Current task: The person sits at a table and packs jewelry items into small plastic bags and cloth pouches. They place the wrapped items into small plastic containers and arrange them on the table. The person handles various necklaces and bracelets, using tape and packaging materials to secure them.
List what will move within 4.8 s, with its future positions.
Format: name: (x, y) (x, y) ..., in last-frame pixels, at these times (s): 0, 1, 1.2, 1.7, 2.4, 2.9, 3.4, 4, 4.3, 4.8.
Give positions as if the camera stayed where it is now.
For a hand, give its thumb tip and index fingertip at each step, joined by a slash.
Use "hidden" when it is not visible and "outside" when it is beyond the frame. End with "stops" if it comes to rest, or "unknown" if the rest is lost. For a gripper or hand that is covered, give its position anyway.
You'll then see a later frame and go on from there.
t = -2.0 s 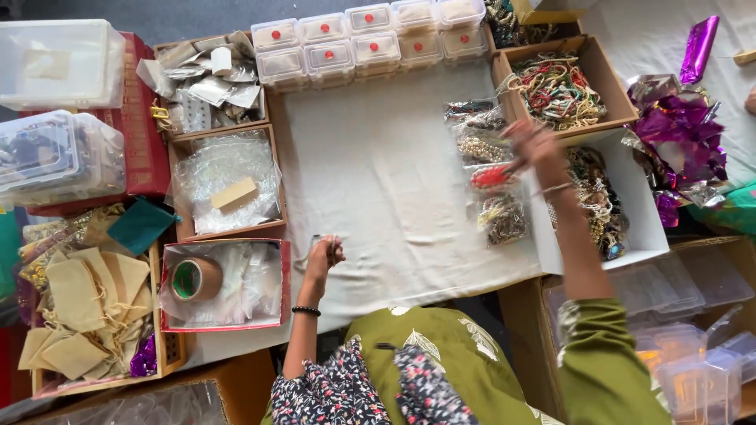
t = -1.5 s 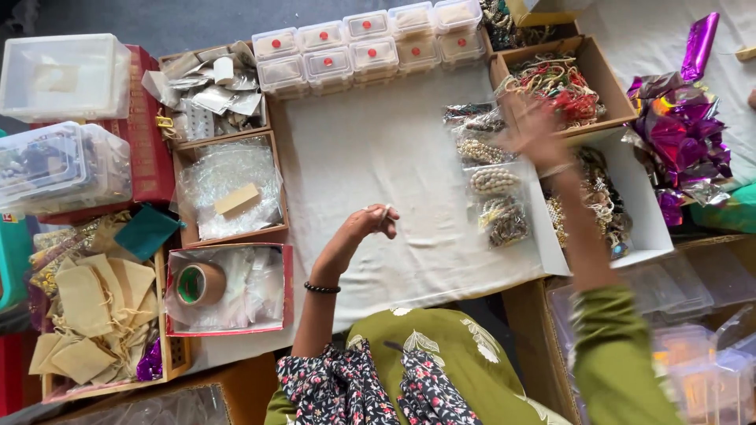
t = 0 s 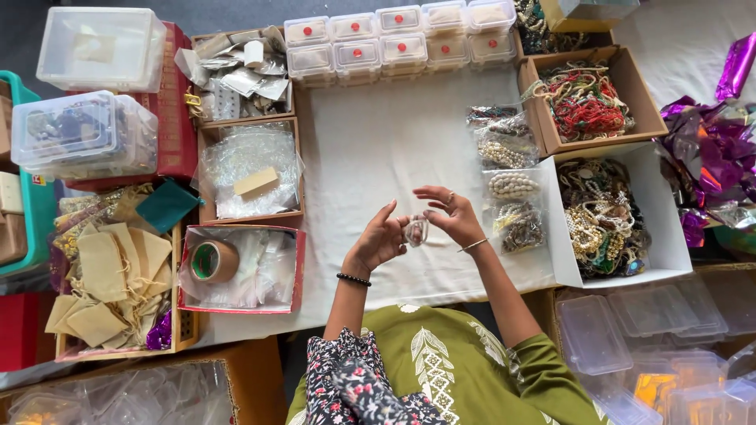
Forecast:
grey and white bead necklace: (415, 230) (424, 221) (442, 208) (445, 208) (443, 223) (420, 248) (396, 221) (414, 221) (410, 220) (420, 215)
small clear plastic bag: hidden hidden hidden hidden hidden (250, 243) (320, 216) (367, 217) (393, 218) (399, 221)
left hand: (394, 201)/(421, 222) (328, 248)/(331, 246) (186, 266)/(191, 271) (237, 256)/(230, 255) (239, 247)/(229, 245) (231, 248)/(240, 251) (327, 218)/(326, 220) (371, 218)/(368, 215) (393, 225)/(388, 218) (398, 245)/(398, 202)
right hand: (425, 212)/(418, 191) (430, 208)/(414, 202) (452, 196)/(435, 188) (452, 196)/(437, 189) (449, 210)/(433, 205) (414, 228)/(406, 235) (374, 225)/(375, 226) (387, 223)/(391, 225) (392, 220)/(389, 214) (399, 222)/(408, 225)

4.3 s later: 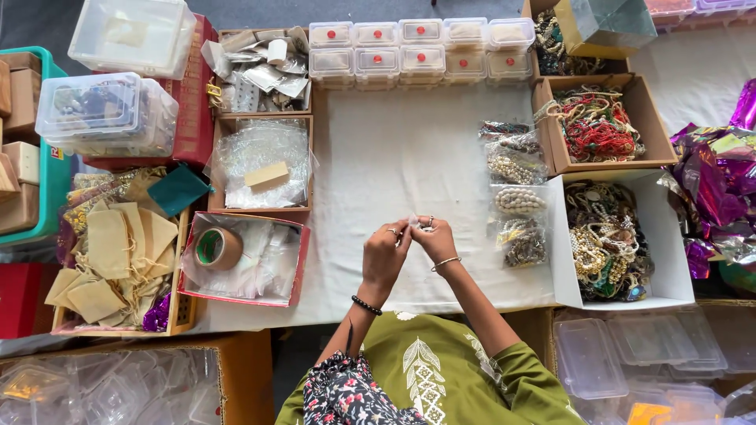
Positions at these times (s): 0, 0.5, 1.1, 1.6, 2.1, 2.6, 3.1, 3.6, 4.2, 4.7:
grey and white bead necklace: (425, 227) (436, 224) (447, 213) (441, 210) (431, 216) (423, 221) (463, 216) (431, 228) (420, 230) (425, 227)
small clear plastic bag: (410, 223) (415, 227) (414, 223) (425, 219) (427, 219) (422, 219) (463, 215) (433, 218) (424, 228) (430, 226)
left hand: (409, 230)/(405, 223) (412, 251)/(417, 207) (421, 243)/(412, 207) (434, 237)/(420, 203) (437, 232)/(422, 200) (437, 235)/(411, 194) (381, 196)/(429, 203) (426, 215)/(438, 208) (414, 221)/(426, 217) (416, 226)/(426, 209)
right hand: (408, 226)/(405, 219) (414, 228)/(423, 232) (453, 194)/(438, 196) (457, 191)/(442, 188) (440, 194)/(433, 184) (437, 213)/(441, 206) (454, 211)/(456, 204) (451, 216)/(452, 206) (445, 222)/(444, 219) (451, 223)/(439, 215)

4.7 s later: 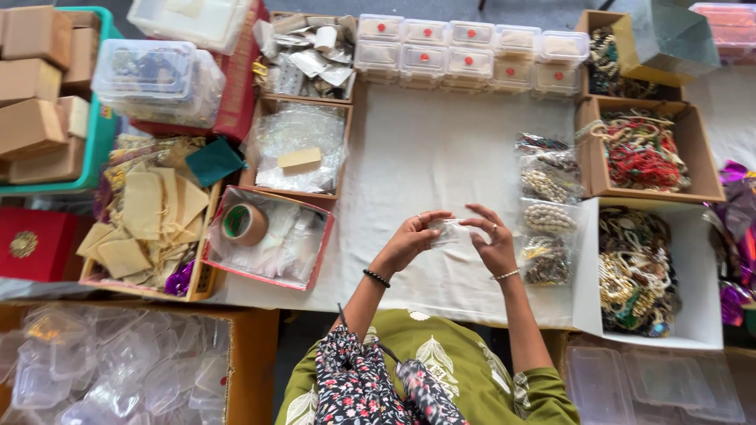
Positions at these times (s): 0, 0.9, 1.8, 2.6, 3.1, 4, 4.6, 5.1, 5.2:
grey and white bead necklace: (446, 234) (473, 224) (471, 227) (484, 234) (490, 255) (483, 264) (485, 265) (481, 263) (479, 261)
small clear plastic bag: (451, 234) (475, 223) (473, 226) (485, 234) (490, 255) (483, 264) (485, 265) (481, 263) (479, 261)
beige drawstring cloth pouch: hidden (125, 208) (124, 203) (408, 192) (451, 132) (437, 154) (443, 144) (408, 183) (409, 184)
left hand: (438, 232)/(450, 216) (233, 223)/(234, 212) (157, 230)/(153, 217) (434, 231)/(434, 207) (417, 184)/(419, 167) (418, 171)/(422, 172) (436, 169)/(436, 163) (374, 172)/(382, 166) (390, 164)/(390, 162)
right hand: (473, 233)/(462, 224) (488, 229)/(483, 228) (487, 232)/(482, 232) (498, 242)/(493, 237) (500, 260)/(499, 258) (494, 270)/(492, 267) (496, 272)/(494, 269) (490, 267)/(488, 264) (490, 266)/(488, 262)

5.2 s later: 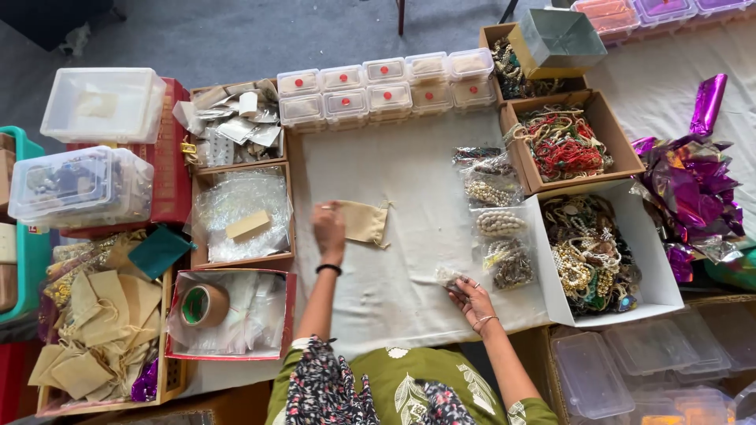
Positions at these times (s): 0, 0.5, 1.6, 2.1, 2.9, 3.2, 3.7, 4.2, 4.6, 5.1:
beige drawstring cloth pouch: (360, 222) (358, 220) (384, 238) (395, 232) (383, 233) (383, 234) (380, 228) (379, 229) (377, 230) (385, 251)
left hand: (338, 206)/(338, 205) (379, 230)/(376, 228) (403, 244)/(401, 240) (385, 247)/(382, 246) (375, 263)/(379, 266) (363, 257)/(363, 254) (377, 254)/(378, 254) (375, 248)/(376, 234) (380, 260)/(378, 246) (381, 260)/(381, 258)
right hand: (459, 279)/(457, 276) (446, 267)/(445, 268) (408, 239)/(406, 238) (433, 231)/(402, 230) (428, 258)/(428, 244) (414, 248)/(414, 244) (389, 252)/(387, 240) (392, 244)/(386, 235) (393, 249)/(389, 243) (404, 251)/(398, 251)

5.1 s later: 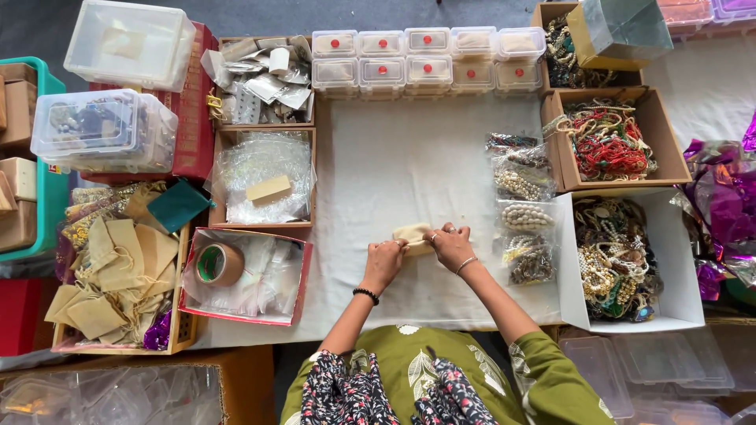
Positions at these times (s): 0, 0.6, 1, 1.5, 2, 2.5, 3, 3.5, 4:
beige drawstring cloth pouch: (413, 240) (414, 240) (421, 226) (418, 221) (371, 283) (416, 267) (424, 291) (428, 244) (421, 249)
small clear plastic container with red sticker: hidden hidden hidden outside (242, 316) (397, 254) (402, 247) (414, 250) (421, 254)
left hand: (407, 247)/(407, 245) (405, 241)/(390, 236) (343, 289)/(347, 293) outside (226, 341)/(200, 327) (387, 275)/(378, 232) (362, 241)/(368, 219) (411, 272)/(387, 219) (419, 278)/(405, 226)
right hand: (432, 241)/(425, 240) (423, 252)/(417, 243) (430, 225)/(430, 220) (426, 220)/(424, 216) (386, 276)/(371, 264) (434, 265)/(424, 250) (449, 280)/(439, 276) (447, 251)/(446, 243) (437, 243)/(433, 230)

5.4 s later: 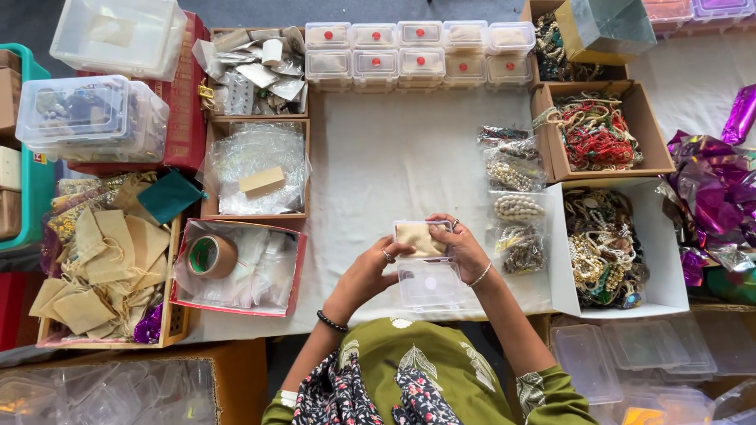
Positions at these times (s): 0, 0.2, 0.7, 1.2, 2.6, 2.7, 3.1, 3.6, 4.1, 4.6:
beige drawstring cloth pouch: (419, 240) (419, 238) (420, 250) (422, 253) (433, 185) (437, 183) (464, 94) (476, 59) stops
small clear plastic container with red sticker: (423, 250) (422, 246) (420, 249) (422, 253) (433, 185) (437, 183) (464, 94) (476, 59) stops
left hand: (407, 276)/(413, 248) (401, 256)/(402, 245) (401, 255)/(384, 217) (404, 255)/(401, 230) (473, 232)/(517, 197) unknown
right hand: (433, 227)/(429, 222) (442, 224)/(428, 218) (440, 251)/(437, 218) (439, 253)/(435, 230) (429, 216)/(446, 204) (418, 213)/(442, 173) (438, 105)/(480, 73) (460, 120)/(477, 89) (599, 205)/(615, 197) (599, 159)/(626, 139)

